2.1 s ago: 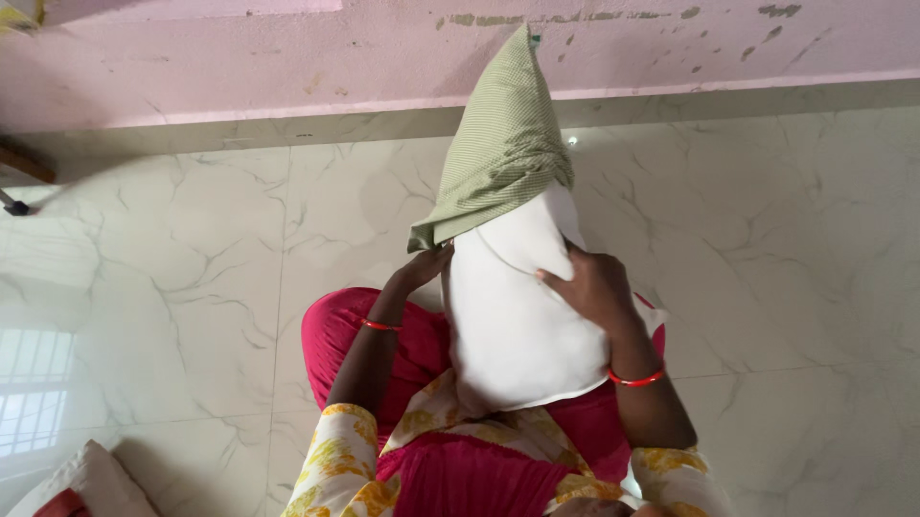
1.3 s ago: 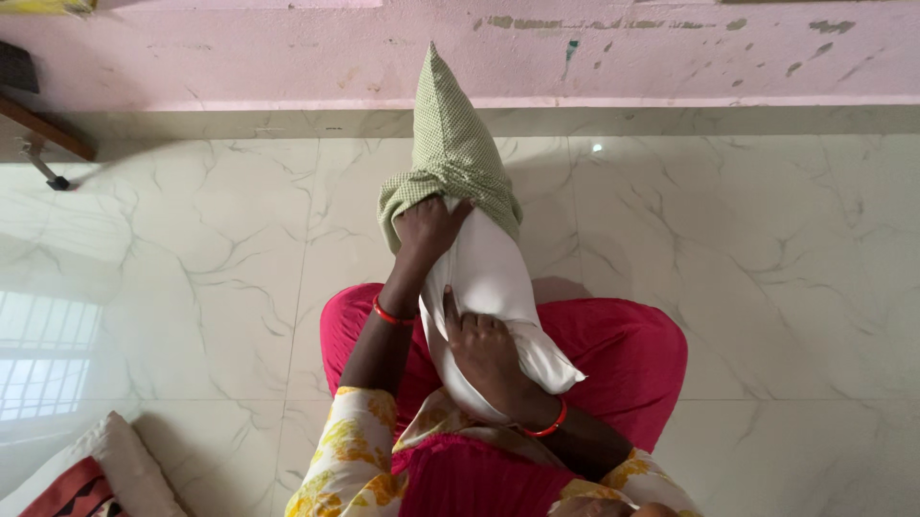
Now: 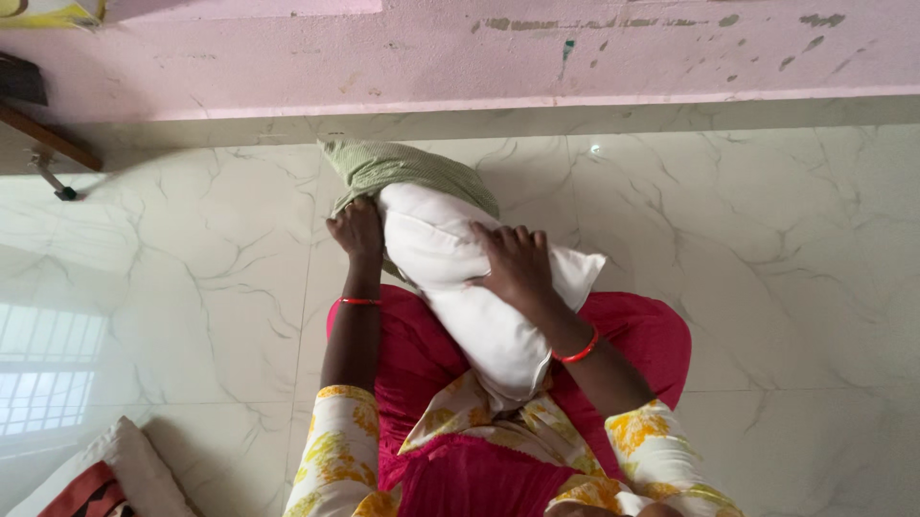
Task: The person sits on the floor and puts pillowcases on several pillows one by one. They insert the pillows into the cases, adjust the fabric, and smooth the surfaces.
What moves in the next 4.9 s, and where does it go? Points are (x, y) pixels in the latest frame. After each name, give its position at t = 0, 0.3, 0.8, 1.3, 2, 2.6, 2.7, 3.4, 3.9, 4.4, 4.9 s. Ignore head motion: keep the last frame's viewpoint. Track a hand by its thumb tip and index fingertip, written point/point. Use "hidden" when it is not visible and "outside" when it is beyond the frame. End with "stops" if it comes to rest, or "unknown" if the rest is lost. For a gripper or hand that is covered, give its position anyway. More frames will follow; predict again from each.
white pillow: (467, 266) (479, 258) (487, 237) (497, 206) (510, 215) (511, 224) (511, 227) (528, 245) (545, 263) (534, 257) (535, 240)
green checked pillowcase: (402, 167) (393, 156) (383, 172) (420, 186) (424, 185) (424, 197) (427, 204) (441, 231) (445, 267) (413, 256) (426, 245)
left hand: (366, 203)/(362, 208) (385, 201)/(385, 170) (380, 209)/(377, 194) (439, 245)/(429, 231) (464, 234)/(442, 189) (447, 270)/(451, 258) (445, 289)/(452, 273) (456, 319)/(455, 304) (585, 330)/(601, 286) (474, 229)/(481, 203) (435, 190)/(435, 176)
right hand: (471, 287)/(475, 223) (491, 248)/(480, 217) (499, 199)/(461, 203) (560, 225)/(528, 208) (533, 292)/(517, 261) (525, 290)/(526, 274) (532, 259)/(534, 255) (552, 188)/(563, 200) (561, 234)/(570, 245) (559, 217)/(564, 237) (573, 191)/(578, 213)

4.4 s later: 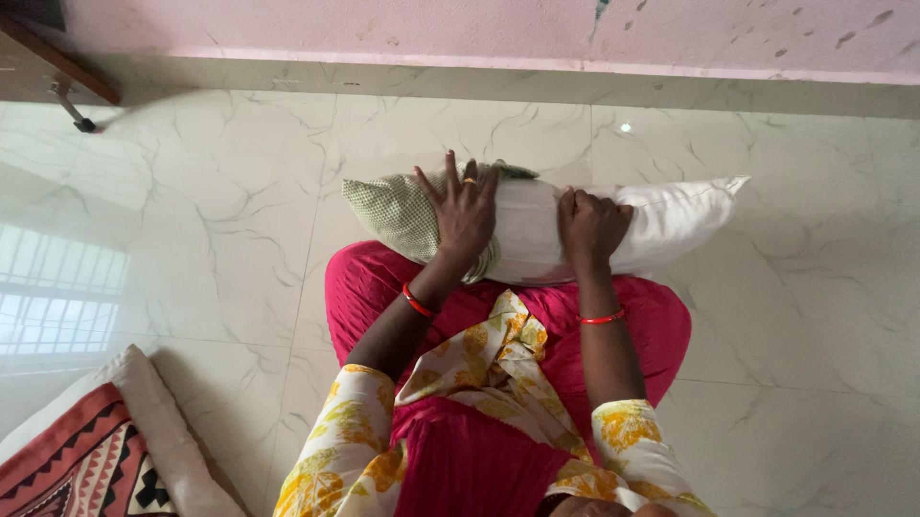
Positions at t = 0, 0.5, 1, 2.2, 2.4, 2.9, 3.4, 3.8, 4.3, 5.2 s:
white pillow: (539, 227) (542, 209) (540, 201) (523, 165) (581, 165) (569, 181) (546, 208) (549, 163) stops
green checked pillowcase: (417, 215) (430, 206) (434, 212) (423, 223) (414, 207) (386, 131) (578, 133) (497, 170) (496, 160) (521, 173)
left hand: (482, 193)/(491, 167) (444, 150)/(445, 134) (418, 140)/(413, 127) (372, 169)/(363, 169) (365, 170)/(357, 170) (336, 103)/(338, 80) (517, 83)/(512, 15) (396, 178)/(379, 162) (382, 164)/(371, 154) (453, 220)/(430, 230)
right hand: (570, 188)/(574, 210) (590, 163)/(592, 187) (605, 161)/(607, 189) (525, 217)/(534, 202) (598, 202)/(598, 192) (556, 225)/(558, 214) (522, 255)/(542, 219) (551, 221)/(562, 217) (531, 230)/(526, 241) (677, 221)/(671, 223)

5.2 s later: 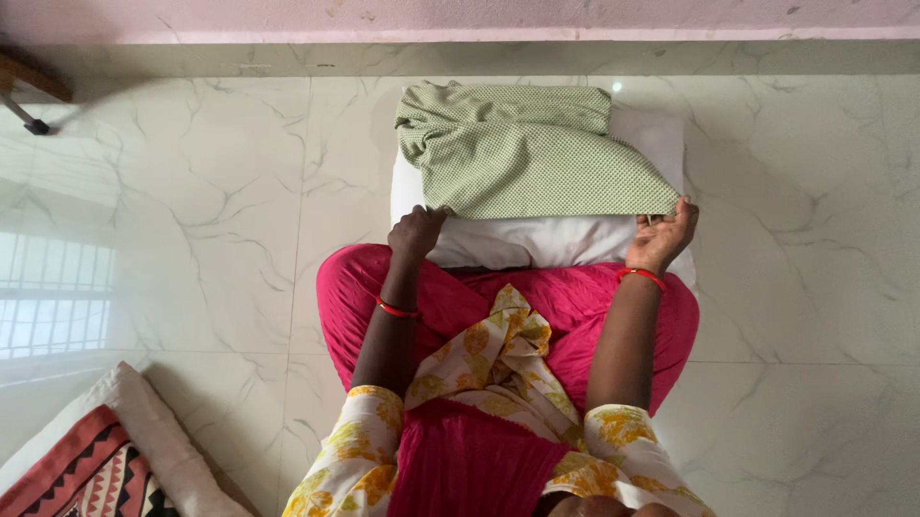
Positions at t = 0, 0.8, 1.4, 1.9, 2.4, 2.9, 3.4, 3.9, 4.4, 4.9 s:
green checked pillowcase: (517, 158) (551, 193) (532, 264) (519, 249) (521, 245) stops
left hand: (448, 211)/(425, 221) (313, 260)/(309, 252) (373, 225)/(364, 202) (426, 159)/(424, 163) (444, 190)/(444, 184) (427, 164)/(418, 166) (407, 149)/(406, 147) (409, 150)/(407, 151) (419, 158)/(416, 163) (409, 152)/(409, 150)
right hand: (685, 203)/(677, 203) (834, 327)/(834, 299) (704, 302)/(726, 287) (619, 197)/(623, 191) (590, 199)/(586, 196) (637, 183)/(635, 181) (645, 181)/(645, 178) (649, 172)/(646, 169) (615, 184)/(615, 179) (643, 174)/(639, 173)

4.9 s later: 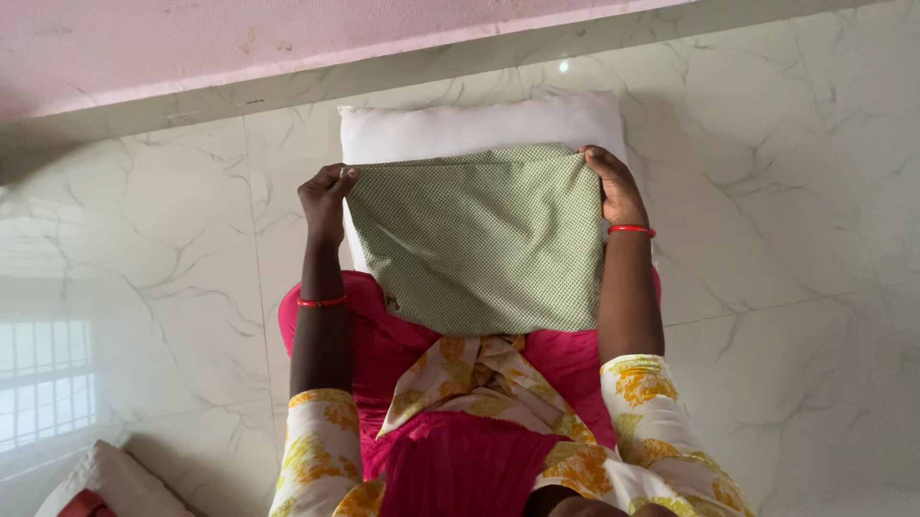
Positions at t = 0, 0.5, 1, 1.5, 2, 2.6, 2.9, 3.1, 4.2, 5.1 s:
white pillow: (486, 144) (486, 144) (486, 144) (486, 144) (486, 144) (486, 144) (486, 144) (486, 144) (484, 179) (442, 162)
green checked pillowcase: (482, 241) (484, 241) (488, 243) (483, 238) (484, 198) (485, 176) (500, 62) (506, 78) (489, 170) (444, 147)
left hand: (353, 173)/(353, 171) (365, 184)/(364, 182) (362, 179)/(356, 182) (354, 177)/(348, 177) (298, 155)/(294, 154) (329, 125)/(326, 118) (307, 43)/(282, 12) (345, 145)/(340, 131) (389, 208)/(373, 219) (353, 203)/(344, 210)
right hand: (588, 154)/(585, 154) (587, 163)/(585, 159) (590, 167)/(593, 168) (588, 153)/(580, 154) (677, 122)/(679, 122) (678, 93)/(681, 99) outside (700, 101)/(705, 95) (597, 167)/(617, 180) (545, 185)/(551, 190)

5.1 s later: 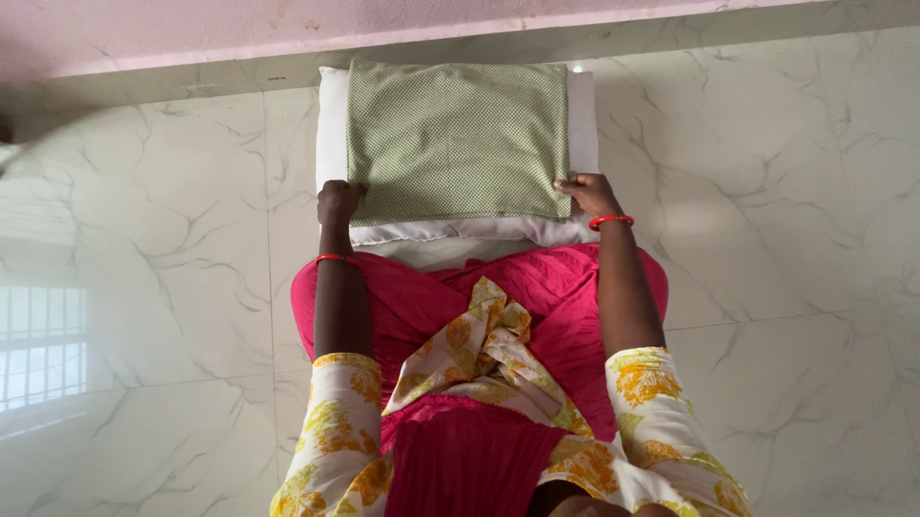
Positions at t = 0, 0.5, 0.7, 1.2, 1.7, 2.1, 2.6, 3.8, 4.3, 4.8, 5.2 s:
white pillow: (457, 155) (459, 157) (460, 155) (460, 156) (459, 157) (471, 171) stops
green checked pillowcase: (459, 141) (460, 143) (461, 142) (460, 143) (458, 144) (473, 160) (477, 160) (475, 162) (479, 170) (484, 174) (479, 162)
left hand: (364, 190)/(354, 196) (368, 205)/(353, 207) (371, 217)/(353, 220) (367, 223)/(350, 223) (342, 174)/(319, 170) (357, 171)/(354, 183) (466, 173)/(457, 137) (462, 132)/(455, 95) (459, 118)/(439, 97) (396, 129)/(356, 127) (370, 155)/(333, 155)
right hand: (556, 185)/(561, 191) (558, 198)/(562, 194) (558, 208)/(563, 192) (559, 220)/(565, 217) (584, 175)/(596, 165) (591, 202)/(594, 185) (462, 169)/(469, 139) (452, 120)/(456, 98) (498, 115)/(513, 98) (578, 141)/(600, 138) (600, 132)/(623, 124)

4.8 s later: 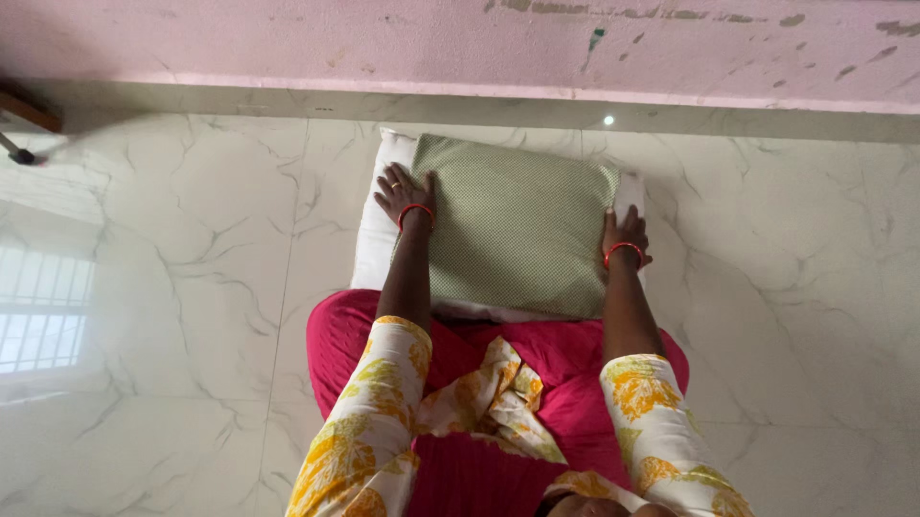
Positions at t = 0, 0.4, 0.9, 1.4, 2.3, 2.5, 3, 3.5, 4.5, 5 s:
green checked pillowcase: (510, 227) (509, 218) (506, 211) (507, 204) (500, 216) (498, 218) (501, 208) (502, 216) (501, 231) (504, 228)
left hand: (430, 172)/(392, 163) (402, 195)/(365, 189) (496, 217)/(473, 184) (495, 217)/(476, 185) (421, 222)/(385, 217) (423, 224)/(387, 219) (426, 210)/(393, 207) (422, 200)/(391, 188) (489, 183)/(479, 155) (451, 205)/(430, 177)
right hand: (609, 210)/(631, 209) (635, 209)/(658, 203) (532, 221)/(556, 196) (529, 216)/(551, 192) (573, 239)/(609, 235) (568, 238)/(604, 234) (571, 230)/(597, 228) (589, 216)/(627, 207) (535, 195)/(549, 170) (567, 224)/(594, 206)

